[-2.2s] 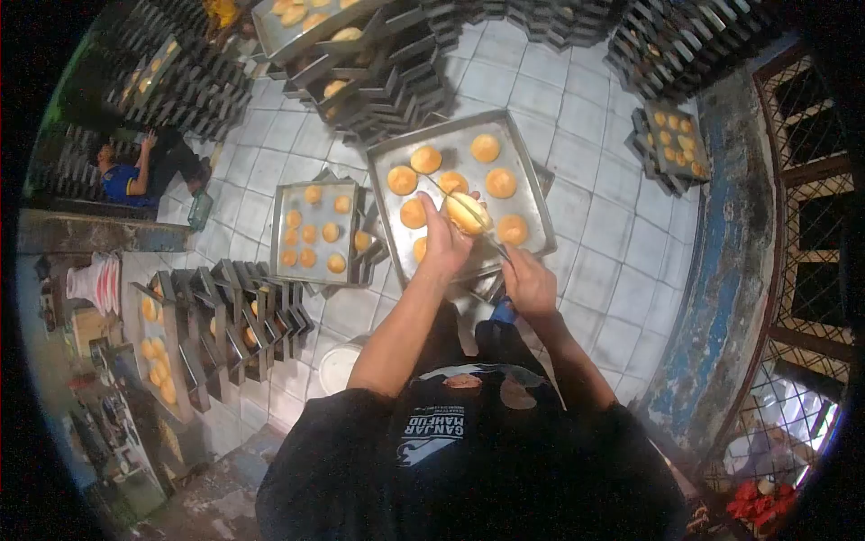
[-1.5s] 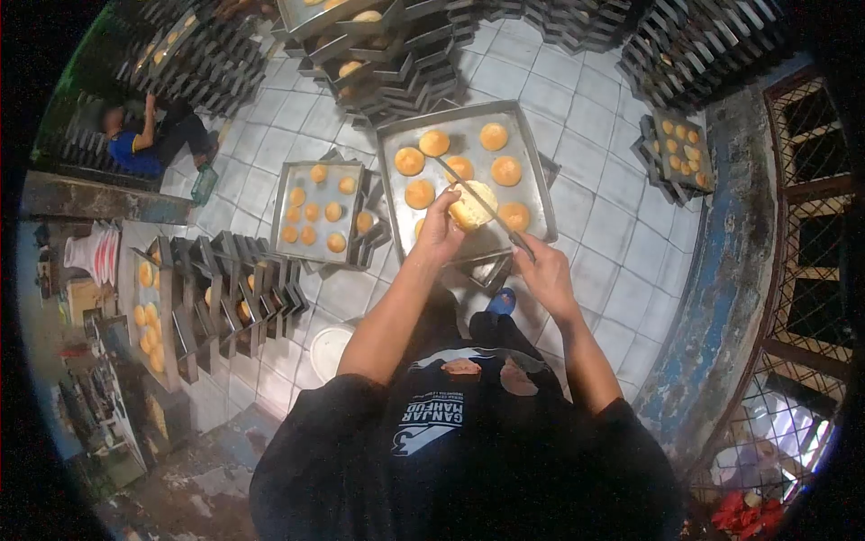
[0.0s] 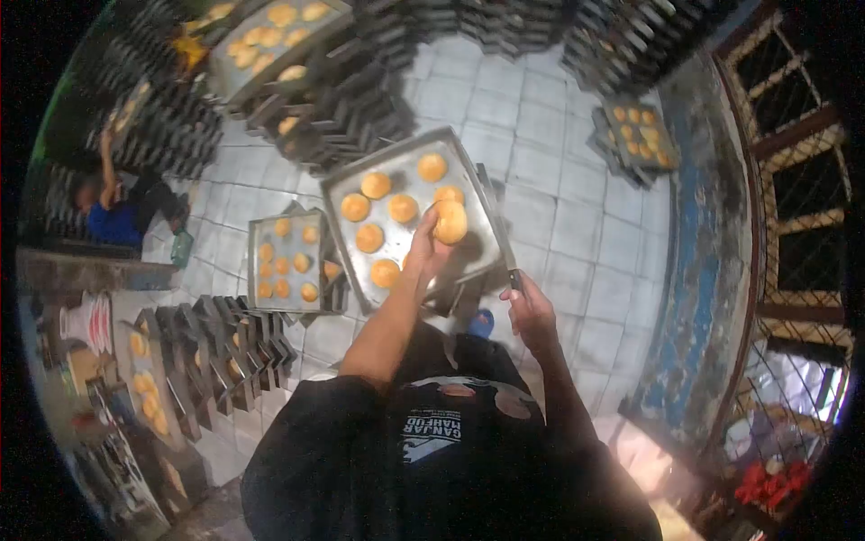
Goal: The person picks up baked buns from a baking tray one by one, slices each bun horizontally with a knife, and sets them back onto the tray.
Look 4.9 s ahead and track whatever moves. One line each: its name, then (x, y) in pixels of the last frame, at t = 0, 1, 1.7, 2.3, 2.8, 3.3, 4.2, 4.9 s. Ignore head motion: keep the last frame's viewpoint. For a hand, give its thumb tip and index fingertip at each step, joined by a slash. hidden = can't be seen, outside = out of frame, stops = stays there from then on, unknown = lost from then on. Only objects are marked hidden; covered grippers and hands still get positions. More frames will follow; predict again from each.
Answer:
long knife with black handle: (501, 241) (435, 238) (441, 261) (442, 257) (452, 259) (455, 251) (532, 310) (521, 248)
round golden bun: (450, 223) (415, 223) (404, 221) (429, 239) (444, 242) (450, 237) (470, 250) (464, 252)
round golden bun: (447, 197) (447, 197) (447, 197) (447, 197) (447, 197) (447, 197) (447, 197) (470, 198)
left hand: (430, 207)/(444, 204) (379, 186)/(408, 197) (367, 189)/(397, 192) (388, 210)/(420, 210) (403, 215)/(437, 215) (415, 217)/(446, 215) (451, 224)/(451, 235) (458, 189)/(454, 186)
right hand: (513, 294)/(513, 273) (474, 304)/(477, 274) (480, 320)/(482, 289) (478, 318)/(482, 289) (479, 307)/(482, 280) (477, 294)/(479, 269) (540, 348)/(541, 337) (530, 298)/(533, 279)

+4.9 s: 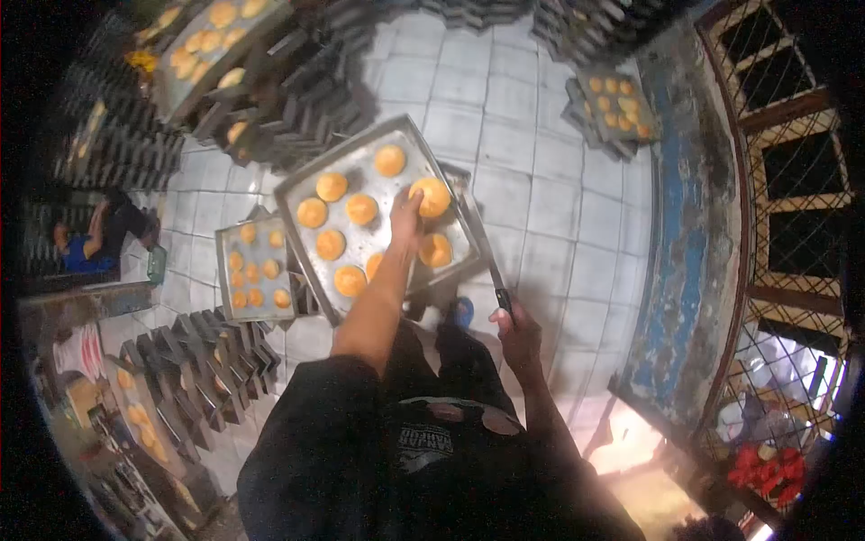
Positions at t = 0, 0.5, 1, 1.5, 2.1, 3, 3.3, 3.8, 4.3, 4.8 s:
long knife with black handle: (488, 257) (384, 262) (366, 239) (375, 236) (404, 294) (431, 287) (422, 250) (429, 241) (490, 305) (488, 307)
round golden bun: (430, 197) (335, 204) (377, 222) (378, 225) (358, 226) (388, 216) (409, 218) (421, 217) stops
left hand: (415, 190)/(412, 185) (288, 198)/(326, 187) (331, 207)/(364, 203) (336, 208)/(363, 200) (316, 208)/(336, 202) (351, 201)/(372, 189) (377, 204)/(397, 198) (394, 203)/(416, 200) (403, 186)/(411, 193) (402, 156)/(380, 158)
right hand: (500, 313)/(503, 291) (422, 329)/(425, 294) (411, 321)/(419, 279) (419, 317)/(428, 274) (437, 355)/(441, 318) (456, 336)/(458, 302) (445, 291)/(449, 261) (446, 279)/(447, 255) (501, 347)/(500, 332) (493, 354)/(493, 341)

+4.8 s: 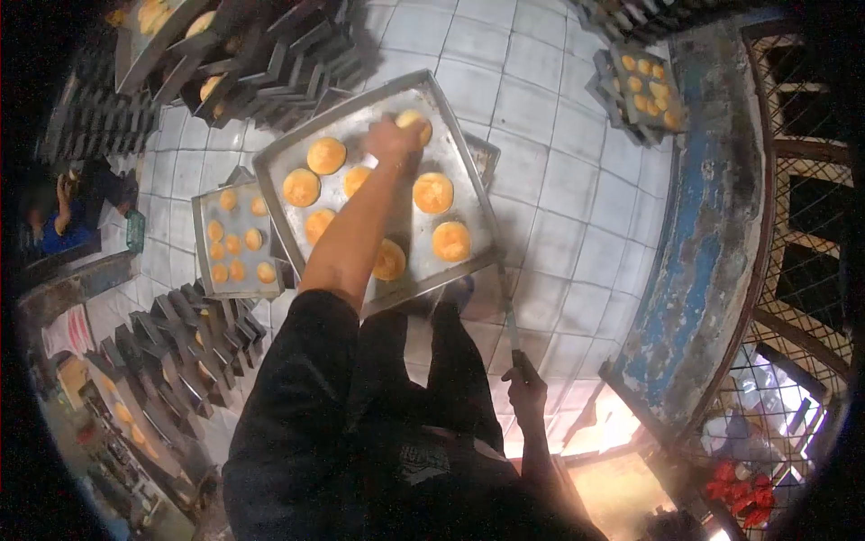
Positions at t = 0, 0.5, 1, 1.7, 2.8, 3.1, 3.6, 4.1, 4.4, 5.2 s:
long knife with black handle: (511, 318) (474, 293) (375, 377) (416, 401) (432, 371) (444, 341) (448, 303) (444, 274) (422, 237) (502, 292)
round golden bun: (414, 128) (367, 186) (312, 203) (364, 192) (395, 175) (412, 187) (422, 191) (415, 187) (418, 183) (227, 204)
left hand: (421, 124)/(390, 124) (306, 183)/(346, 164) (226, 248)/(263, 233) (277, 255)/(316, 246) (339, 251)/(373, 235) (377, 267)/(400, 244) (403, 237)/(423, 216) (376, 189)/(406, 177) (371, 174)/(405, 167) (307, 276)/(305, 281)
right hand: (514, 372)/(513, 355) (484, 363)/(494, 317) (443, 437)/(443, 403) (465, 447)/(472, 416) (477, 428)/(484, 390) (481, 401)/(487, 360) (479, 361)/(484, 318) (470, 341)/(475, 303) (441, 281)/(443, 249) (516, 349)/(519, 330)

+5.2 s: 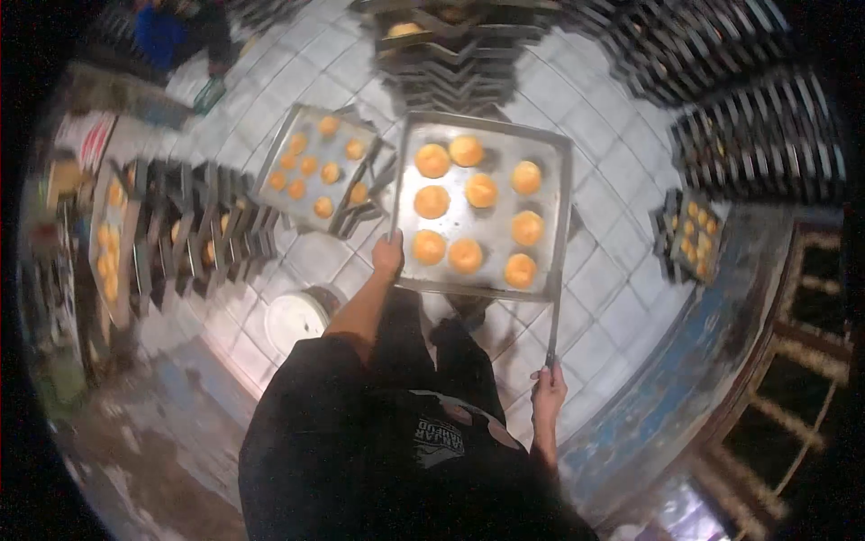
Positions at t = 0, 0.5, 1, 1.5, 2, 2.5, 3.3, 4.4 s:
long knife with black handle: (554, 322) (456, 238) (377, 206) (359, 210) (434, 224) (544, 328) (553, 329) (526, 371)
square metal baking tray: (480, 206) (374, 192) (305, 162) (316, 165) stops
round golden bun: hidden (471, 267) (471, 267) (471, 267) (471, 267) (472, 289) (507, 256) (489, 281)
left hand: (401, 230)/(387, 233) (290, 234)/(298, 248) (247, 196)/(251, 208) (261, 190)/(263, 196) (421, 224)/(423, 221) (479, 296)/(479, 269) (478, 211)/(512, 228) (462, 233)/(489, 248)
right hand: (546, 368)/(550, 356) (463, 291)/(471, 275) (377, 238)/(390, 231) (359, 238)/(368, 228) (417, 281)/(417, 278) (524, 378)/(522, 375) (554, 397)/(573, 367) (532, 416)/(551, 394)

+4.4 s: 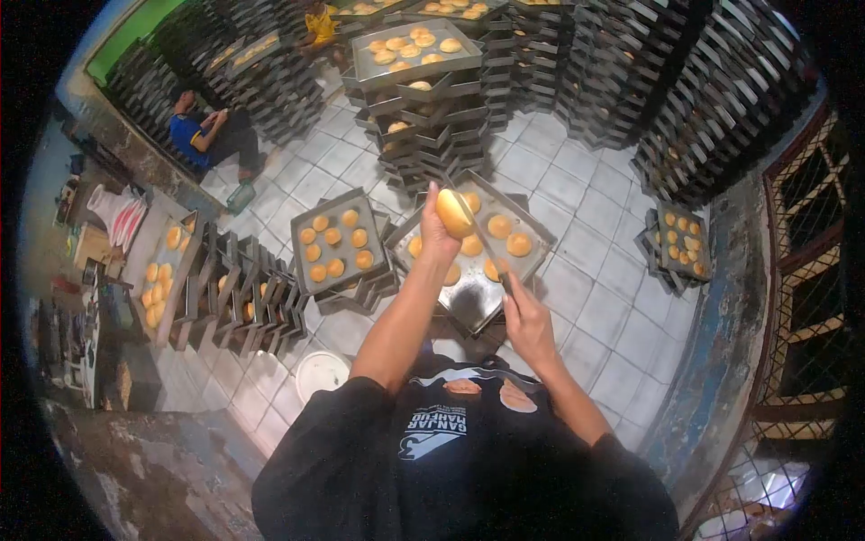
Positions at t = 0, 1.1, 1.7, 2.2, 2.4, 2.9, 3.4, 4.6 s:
long knife with black handle: (485, 246) (491, 249) (499, 282) (490, 275) (477, 265) (525, 345) (501, 324) (463, 216)
round golden bun: (454, 212) (475, 237) (465, 238) (472, 247) (470, 254) (473, 300) stops
round golden bun: (450, 273) (450, 273) (450, 273) (450, 273) (450, 273) (450, 273) (455, 283) (448, 206)
left hand: (432, 183)/(449, 191) (442, 209)/(471, 215) (430, 210)/(462, 213) (439, 228)/(468, 226) (440, 233)/(467, 236) (466, 267)/(460, 274) (462, 280)/(453, 264) (421, 179)/(442, 187)
right hand: (507, 293)/(513, 267) (514, 292)/(515, 264) (519, 319)/(521, 293) (507, 317)/(508, 298) (492, 303)/(495, 284) (519, 379)/(525, 369) (499, 358)/(505, 347) (490, 269)/(494, 243)

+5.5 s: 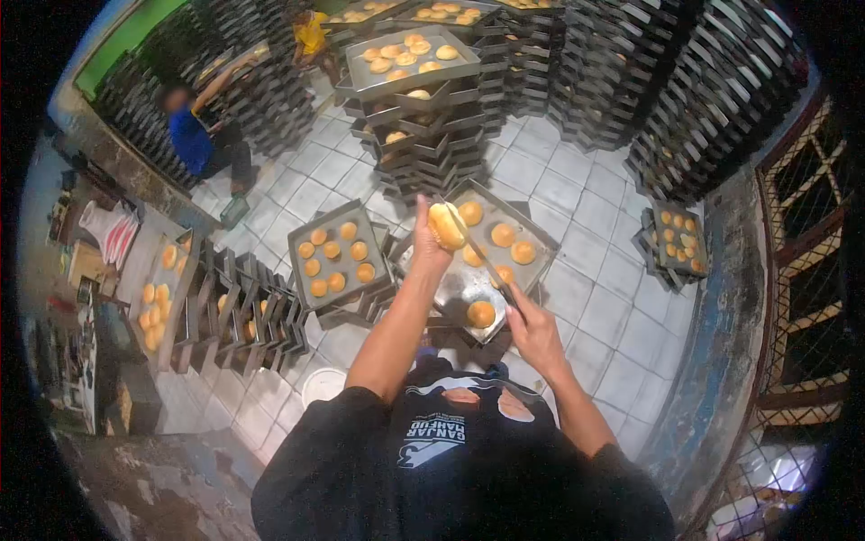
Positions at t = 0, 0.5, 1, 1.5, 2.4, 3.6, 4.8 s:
long knife with black handle: (484, 261) (493, 266) (489, 269) (467, 262) (489, 346) (464, 228) (485, 250)
round golden bun: (447, 226) (460, 240) (471, 256) (467, 267) (457, 289) (455, 280) (455, 280)
round golden bun: (423, 259) (423, 259) (423, 259) (423, 259) (423, 259) (431, 209) (457, 223)
left hand: (417, 196)/(442, 202) (426, 211)/(455, 215) (441, 225)/(472, 230) (437, 238)/(464, 242) (442, 257)/(449, 267) (406, 187)/(427, 191) (443, 192)/(455, 195)
right hand: (511, 307)/(512, 280) (523, 313)/(521, 287) (512, 301)/(511, 278) (487, 290)/(487, 275) (494, 372)/(490, 376) (493, 280)/(496, 255) (498, 287)/(502, 256)

